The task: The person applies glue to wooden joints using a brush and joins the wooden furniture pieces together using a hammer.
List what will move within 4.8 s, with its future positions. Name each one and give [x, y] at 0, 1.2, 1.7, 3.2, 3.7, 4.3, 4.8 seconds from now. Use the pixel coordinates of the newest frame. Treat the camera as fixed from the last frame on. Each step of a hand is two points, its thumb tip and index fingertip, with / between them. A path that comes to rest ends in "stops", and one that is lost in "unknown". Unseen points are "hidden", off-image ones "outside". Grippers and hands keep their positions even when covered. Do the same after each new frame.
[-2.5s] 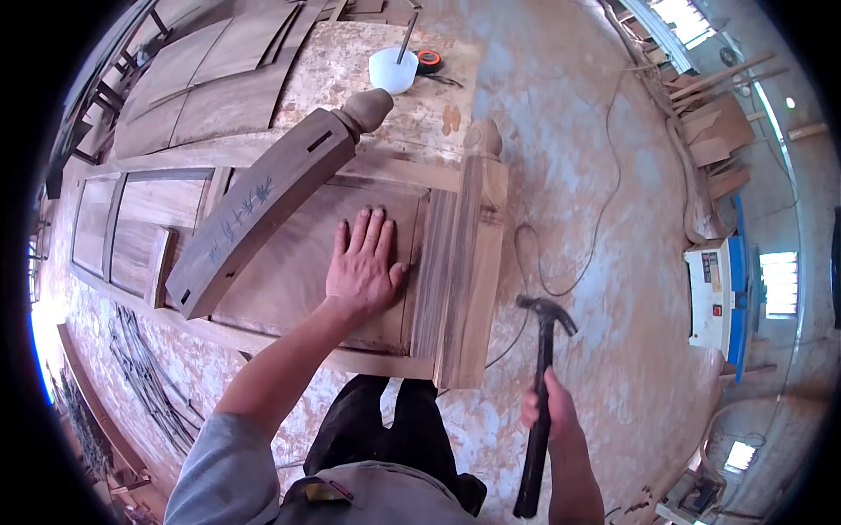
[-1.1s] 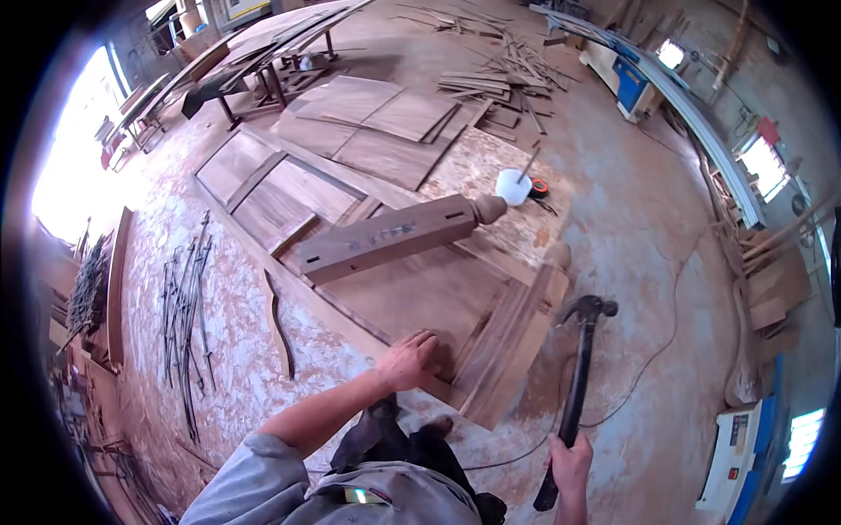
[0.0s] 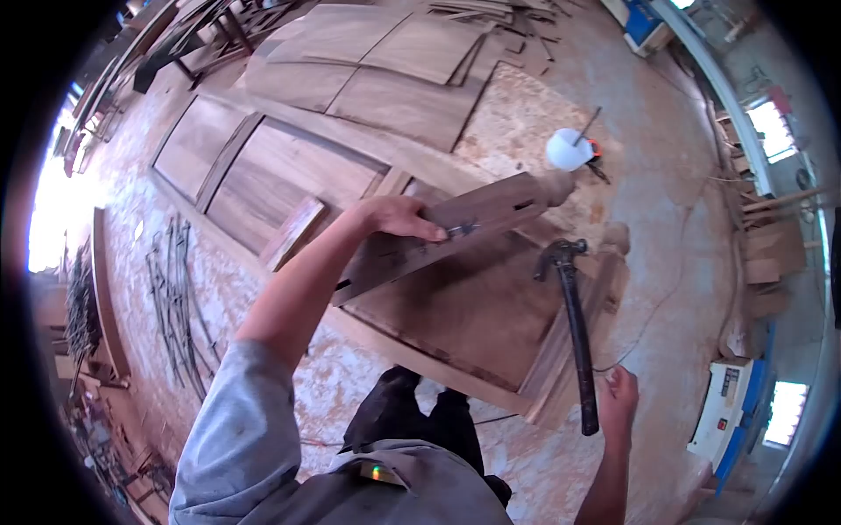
wooden bed post with knob and mortises: [449, 230] [446, 226] [437, 237] [351, 192] [184, 135] stops
white plastic glue cup: [569, 150] [569, 150] [568, 149] [569, 145] [336, 133] [234, 121] [239, 193]
thin dark glue brush: [586, 127] [586, 127] [586, 128] [599, 110] [357, 79] [236, 87] [246, 150]
left hand: [443, 244]/[426, 224] [435, 276]/[416, 211] [434, 273]/[408, 213] [332, 227]/[306, 187] [175, 149]/[166, 138] [191, 135]/[214, 131] [204, 204]/[228, 189]
right hand: [601, 381]/[615, 368] [602, 209]/[610, 200] [578, 158]/[579, 151] [599, 182]/[599, 178] [336, 152]/[335, 149] [228, 137]/[222, 132] [234, 220]/[234, 217]

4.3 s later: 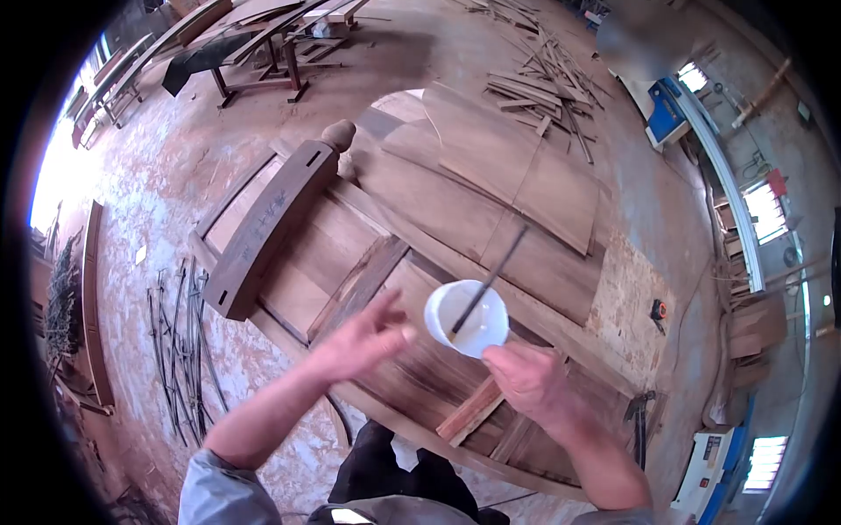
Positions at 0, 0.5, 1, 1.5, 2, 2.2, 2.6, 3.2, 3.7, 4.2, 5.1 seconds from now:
black claw hammer: [640, 430] [640, 430] [640, 430] [633, 452] [570, 436] [488, 401] [402, 328] [394, 316] [401, 321] stops
wooden bed post with knob and mortises: [273, 220] [273, 220] [273, 220] [273, 220] [273, 220] [273, 220] [273, 220] [273, 220] [278, 217] [285, 217] [292, 213]
white plastic glue cup: [467, 318] [481, 407] [485, 438] [358, 504] [180, 496] [157, 467] [109, 378] [117, 237] [117, 196] [158, 123] [178, 97]
thin dark glue brush: [489, 280] [523, 381] [526, 412] [388, 483] [163, 483] [135, 445] [92, 344] [120, 206] [123, 170] [172, 104] [187, 89]
left hand: [411, 331]/[394, 293] [465, 439]/[446, 394] [465, 477]/[471, 441] outside/[333, 501] [176, 522]/[175, 497] [151, 495]/[154, 471] [95, 405]/[105, 384] [94, 242]/[113, 234] [97, 193]/[119, 190] [138, 112]/[163, 115] [164, 85]/[187, 91]
right hand: [494, 362]/[492, 358] [487, 442]/[489, 440] [626, 444]/[638, 432] [630, 450]/[632, 446] [555, 427]/[556, 431] [456, 412]/[466, 407] [373, 335]/[393, 319] [338, 311]/[370, 294] [236, 221]/[274, 203] [246, 222]/[277, 204] [249, 225]/[280, 210]

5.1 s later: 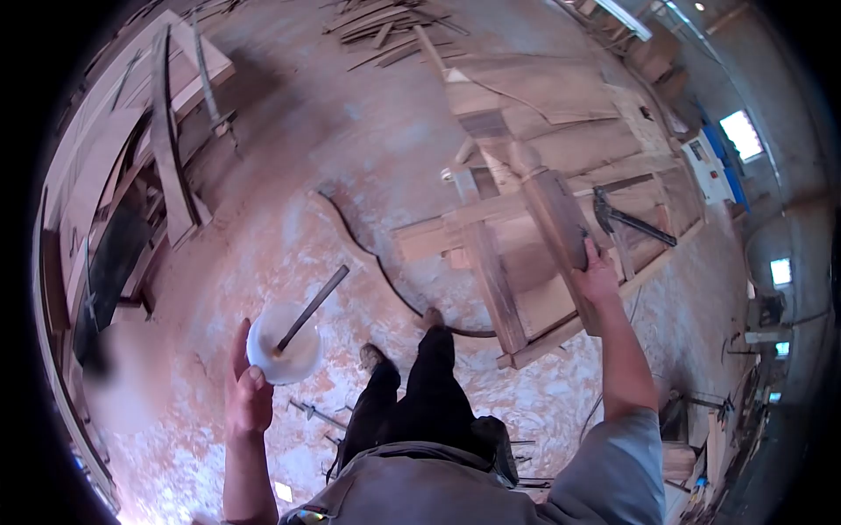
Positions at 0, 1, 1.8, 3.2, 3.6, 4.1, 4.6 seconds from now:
white plastic glue cup: [284, 344] [462, 233] [404, 229] [398, 205] [393, 209] [384, 210] [379, 212]
thin dark glue brush: [313, 308] [490, 241] [432, 266] [468, 259] [462, 252] [454, 251] [458, 274]
left hand: [258, 374]/[252, 323] [453, 229]/[430, 201] [391, 247]/[396, 197] [385, 203]/[382, 178] [382, 209]/[379, 183] [370, 211]/[372, 184] [363, 210]/[370, 182]
right hand: [577, 273]/[592, 237] [523, 268]/[527, 242] [438, 267]/[432, 270] [470, 272]/[469, 267] [455, 265]/[458, 258] [448, 265]/[451, 255] [459, 293]/[458, 286]

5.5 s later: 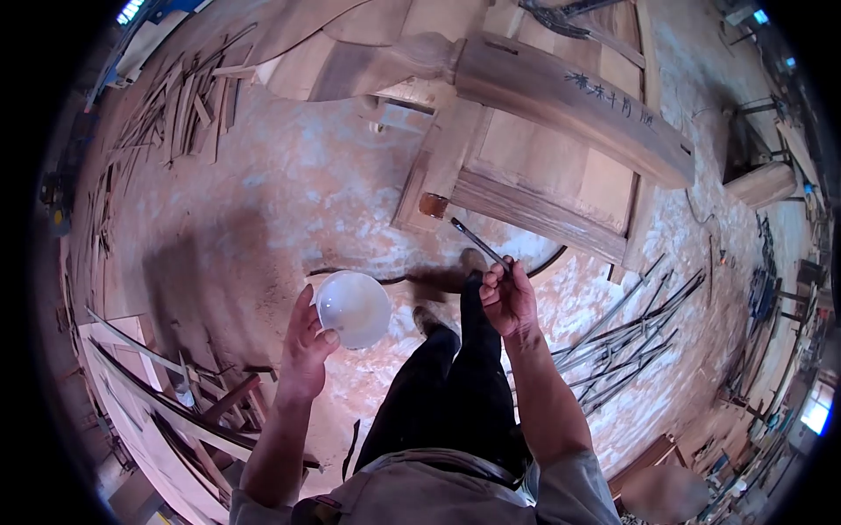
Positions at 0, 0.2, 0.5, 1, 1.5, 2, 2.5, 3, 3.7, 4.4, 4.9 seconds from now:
white plastic glue cup: [352, 310] [331, 319] [305, 331] [288, 350] [299, 338] [317, 338] [340, 326] [341, 329] [329, 345] [327, 344] [360, 345]
thin dark glue brush: [484, 247] [502, 253] [541, 272] [526, 285] [542, 287] [472, 239] [460, 239] [484, 254] [366, 195] [491, 239] [496, 247]
left hand: [334, 336]/[310, 289] [312, 349]/[289, 302] [286, 361]/[268, 317] [273, 380]/[258, 336] [282, 365]/[267, 325] [297, 361]/[281, 321] [325, 349]/[305, 311] [331, 352]/[312, 314] [325, 367]/[309, 332] [314, 365]/[307, 329] [353, 368]/[329, 327]
right hand: [520, 261]/[509, 261] [536, 271]/[525, 268] [574, 294]/[562, 292] [568, 304]/[555, 303] [580, 307]/[566, 305] [509, 252]/[497, 251] [490, 249]/[481, 246] [536, 259]/[517, 259] [350, 195]/[364, 194] [531, 249]/[511, 255] [534, 256]/[518, 264]

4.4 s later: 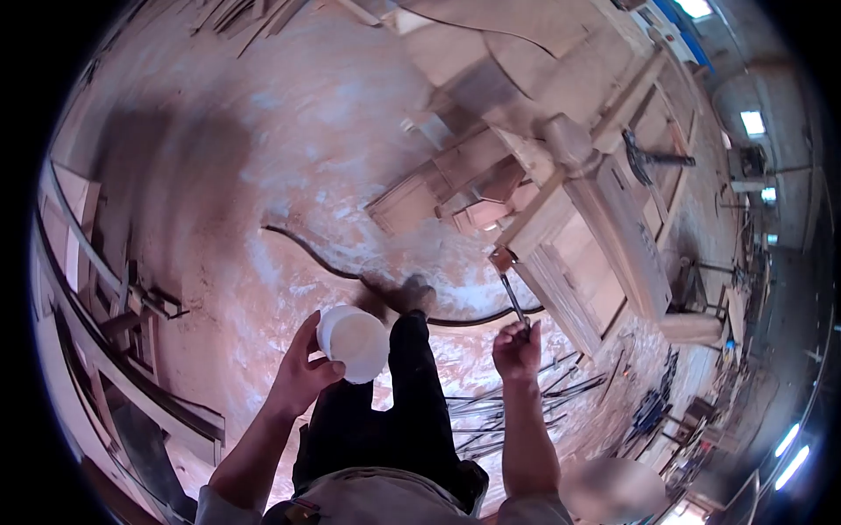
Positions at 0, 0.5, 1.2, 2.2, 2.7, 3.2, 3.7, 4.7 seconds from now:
white plastic glue cup: [353, 344] [386, 356] [521, 392] [539, 392] [521, 398] [509, 398] [497, 398] [487, 399]
thin dark glue brush: [514, 301] [516, 309] [568, 417] [598, 392] [596, 402] [597, 400] [562, 377] [574, 391]
left hand: [346, 367]/[319, 314] [379, 379]/[350, 324] [519, 410]/[502, 361] [536, 403]/[524, 365] [520, 409]/[508, 367] [506, 410]/[498, 366] [496, 409]/[491, 365] [485, 412]/[477, 364]
right hand: [541, 322]/[528, 321] [540, 328]/[530, 330] [579, 416]/[564, 416] [611, 405]/[602, 401] [602, 415]/[597, 409] [607, 412]/[598, 404] [563, 398]/[562, 395] [581, 415]/[576, 409]

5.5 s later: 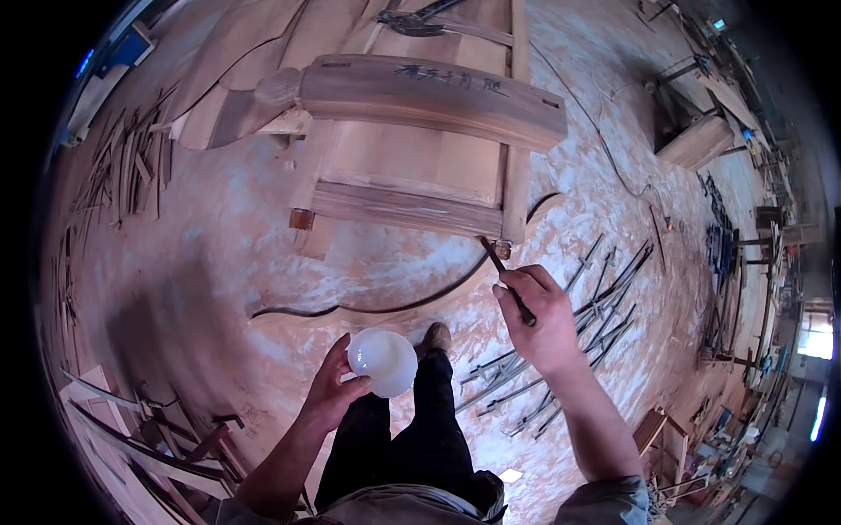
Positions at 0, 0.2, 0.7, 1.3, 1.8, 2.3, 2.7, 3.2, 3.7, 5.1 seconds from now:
white plastic glue cup: [382, 362] [371, 361] [358, 347] [333, 316] [295, 294] [304, 348] [301, 348] [322, 345] [318, 341] [275, 52]
thin dark glue brush: [507, 281] [449, 269] [469, 331] [406, 317] [377, 263] [349, 253] [333, 251] [489, 279] [407, 305] [371, 17]
left hand: [367, 383]/[349, 336] [357, 382]/[338, 337] [352, 367]/[329, 325] [332, 336]/[306, 297] [276, 318]/[268, 285] [292, 365]/[283, 338] [288, 367]/[281, 336] [306, 366]/[292, 331] [304, 364]/[285, 321] [261, 57]/[250, 52]
right hand: [500, 293]/[504, 280] [452, 306]/[451, 289] [483, 356]/[479, 348] [436, 305]/[424, 313] [387, 286]/[380, 272] [377, 301]/[351, 285] [360, 295]/[342, 282] [497, 321]/[483, 307] [414, 346]/[405, 326] outside/[392, 18]

